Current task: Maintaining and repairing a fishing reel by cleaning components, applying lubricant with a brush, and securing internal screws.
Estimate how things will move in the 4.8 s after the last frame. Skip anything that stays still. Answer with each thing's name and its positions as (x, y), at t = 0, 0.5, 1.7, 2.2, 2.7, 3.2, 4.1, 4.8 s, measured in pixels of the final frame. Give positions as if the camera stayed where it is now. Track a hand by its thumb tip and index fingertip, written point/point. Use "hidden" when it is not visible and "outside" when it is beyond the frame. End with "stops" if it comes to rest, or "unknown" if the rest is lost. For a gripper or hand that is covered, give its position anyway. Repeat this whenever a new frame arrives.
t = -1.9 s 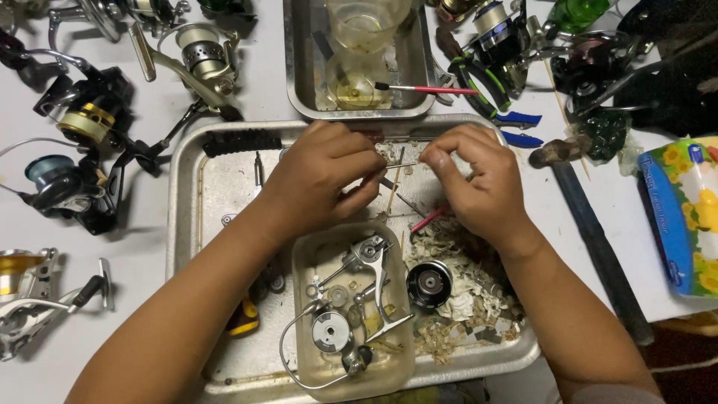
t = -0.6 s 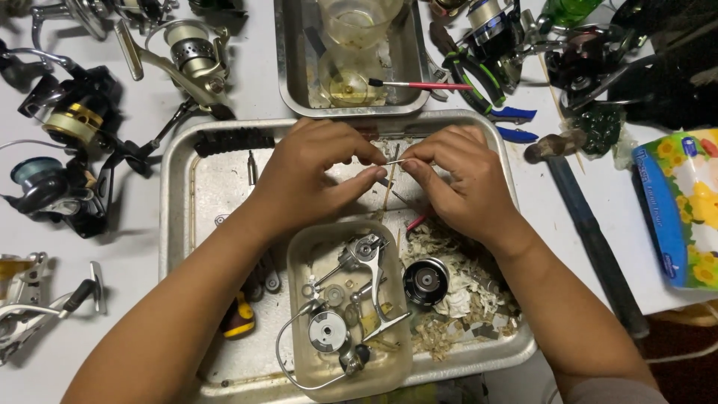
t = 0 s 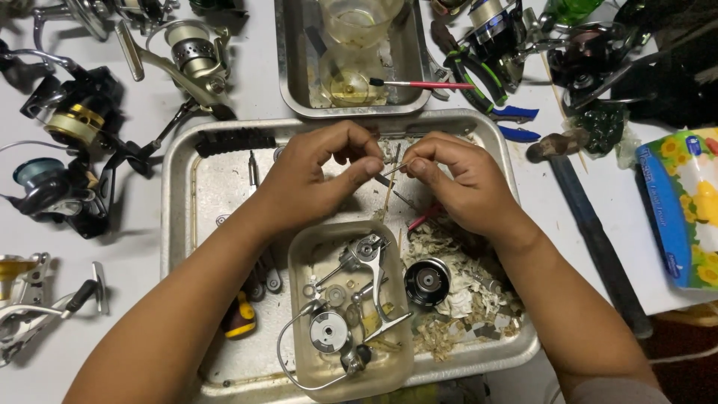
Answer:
thin metal pin: (394, 169) (386, 147) (392, 160) (392, 163) (394, 164) (394, 164) (393, 164) (396, 153)
small red-handled brush: (424, 218) (424, 218) (507, 174) (518, 167) (509, 166) (507, 164) (537, 154) (447, 181)
left hand: (382, 167)/(380, 161) (370, 155)/(368, 153) (375, 166)/(371, 164) (374, 169)/(374, 169) (375, 170)/(373, 169) (376, 170)/(376, 167) (375, 168)/(375, 168) (377, 162)/(376, 163)
right hand: (412, 159)/(402, 169) (463, 125)/(455, 152) (505, 179)/(511, 174) (512, 169)/(518, 165) (507, 166)/(508, 160) (503, 165)/(504, 164) (539, 152)/(541, 147) (451, 189)/(457, 181)

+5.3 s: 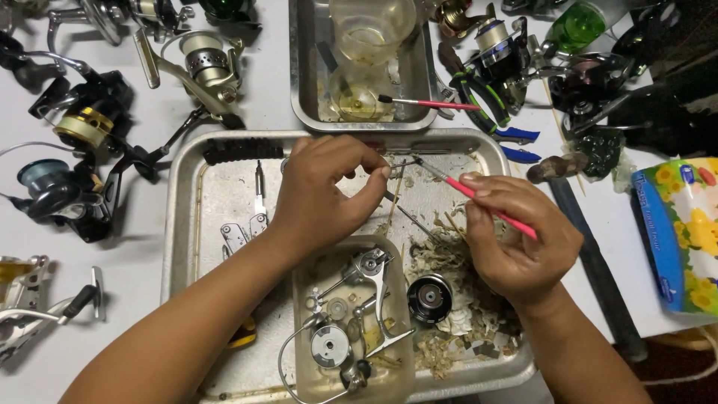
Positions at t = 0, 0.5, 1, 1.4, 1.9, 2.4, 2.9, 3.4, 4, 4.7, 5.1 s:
thin metal pin: (402, 165) (405, 163) (402, 163) (402, 162) (404, 163) (406, 166) (406, 178) (412, 202) (437, 184) (433, 195) (399, 162)
small red-handled brush: (471, 195) (488, 190) (469, 195) (476, 193) (495, 189) (456, 203) (463, 162) (418, 176) (456, 149) (433, 158) (497, 151)
left hand: (384, 173)/(382, 179) (386, 171)/(381, 176) (386, 171)/(383, 175) (387, 169)/(381, 175) (385, 171)/(385, 170) (386, 173)/(384, 173) (387, 176)/(391, 173) (400, 191)/(385, 199) (413, 202)/(421, 182) (428, 207)/(431, 201) (383, 174)/(382, 174)
right hand: (471, 204)/(480, 198) (489, 197)/(496, 190) (470, 200)/(477, 196) (475, 199)/(483, 192) (494, 191)/(501, 187) (452, 211)/(460, 204) (457, 180)/(449, 178) (412, 199)/(415, 195) (457, 176)/(452, 173) (446, 193)/(438, 180) (502, 174)/(500, 152)

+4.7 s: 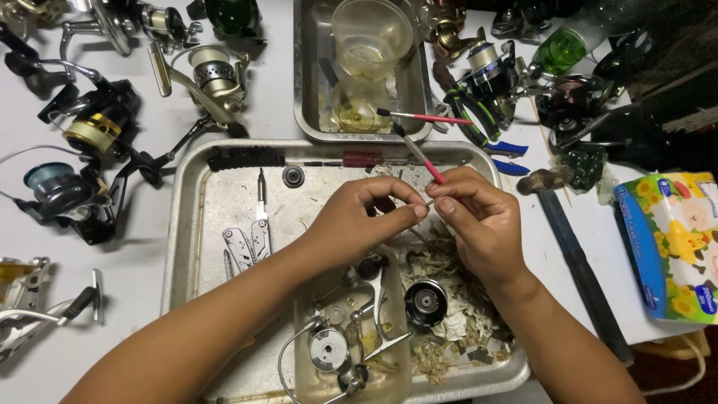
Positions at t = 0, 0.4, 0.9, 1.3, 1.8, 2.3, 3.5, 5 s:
thin metal pin: (430, 202) (398, 170) (394, 166) (393, 166) (397, 167) (400, 172) (393, 161) (385, 153)
small red-handled brush: (430, 167) (489, 162) (471, 191) (456, 201) (469, 202) (473, 203) (458, 202) (464, 220)
left hand: (426, 213)/(428, 208) (382, 182)/(382, 181) (376, 180)/(375, 184) (375, 179)/(376, 180) (376, 178)/(375, 181) (379, 177)/(370, 192) (374, 173)/(375, 175) (369, 163)/(369, 172)
right hand: (442, 200)/(434, 188) (493, 183)/(492, 163) (481, 200)/(469, 186) (463, 217)/(453, 202) (478, 219)/(466, 204) (480, 218)/(469, 203) (460, 218)/(453, 201) (454, 245)/(458, 231)

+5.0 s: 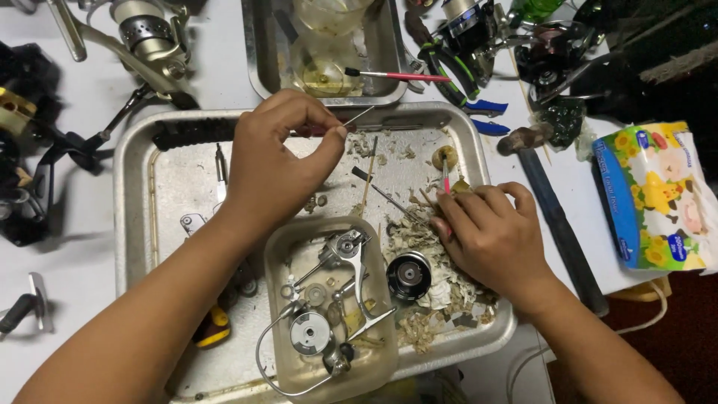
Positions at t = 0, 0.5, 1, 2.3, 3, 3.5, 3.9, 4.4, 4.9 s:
thin metal pin: (357, 117) (381, 126) (402, 142) (454, 116) (440, 146) (428, 173) (449, 127) (419, 178) (398, 187)
small red-handled brush: (447, 186) (445, 188) hidden (479, 231) (479, 231) (479, 231) (479, 231) hidden hidden
silver reel body with foot: (352, 257) (352, 257) (352, 257) (357, 281) (351, 263) (354, 258) (350, 207) (365, 211) (361, 209)
left hand: (340, 130)/(340, 140) (364, 140)/(359, 150) (389, 161)/(393, 158) (345, 262)/(363, 255) (340, 270)/(350, 269) (352, 269)/(351, 257) (340, 225)/(342, 209) (355, 235)/(344, 240) (352, 231)/(340, 236)
right hand: (437, 213)/(440, 198) (444, 205)/(447, 198) (403, 152)/(396, 145) (447, 127)/(453, 122) (444, 133)/(447, 126) (450, 180)/(450, 171) (481, 126)/(484, 124) (458, 159)/(452, 170) (428, 175)/(426, 180)

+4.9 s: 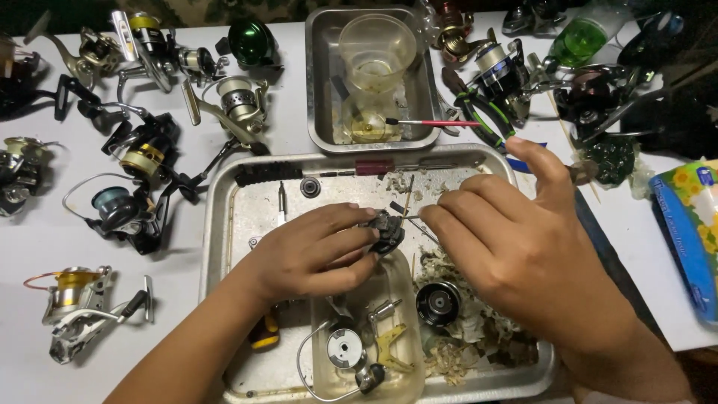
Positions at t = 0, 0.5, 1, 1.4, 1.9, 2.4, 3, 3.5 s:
thin metal pin: (409, 218) (405, 217) (393, 212) hidden hidden hidden hidden hidden
silver reel body with foot: (381, 236) (381, 235) (380, 236) (379, 243) (375, 251) (372, 253) (342, 222) (348, 224)
left hand: (375, 255)/(364, 258) (376, 252)/(362, 257) (371, 255)/(364, 256) (371, 260)/(359, 265) (367, 269)/(355, 274) (360, 272)/(354, 269) (330, 235)/(312, 215) (336, 237)/(319, 218)
right hand: (436, 209)/(432, 212) (429, 210)/(427, 217) (413, 218)/(403, 215) (407, 233)/(399, 228) (405, 252)/(403, 244) (420, 237)/(405, 224) (377, 254)/(375, 180) (374, 257)/(372, 184)

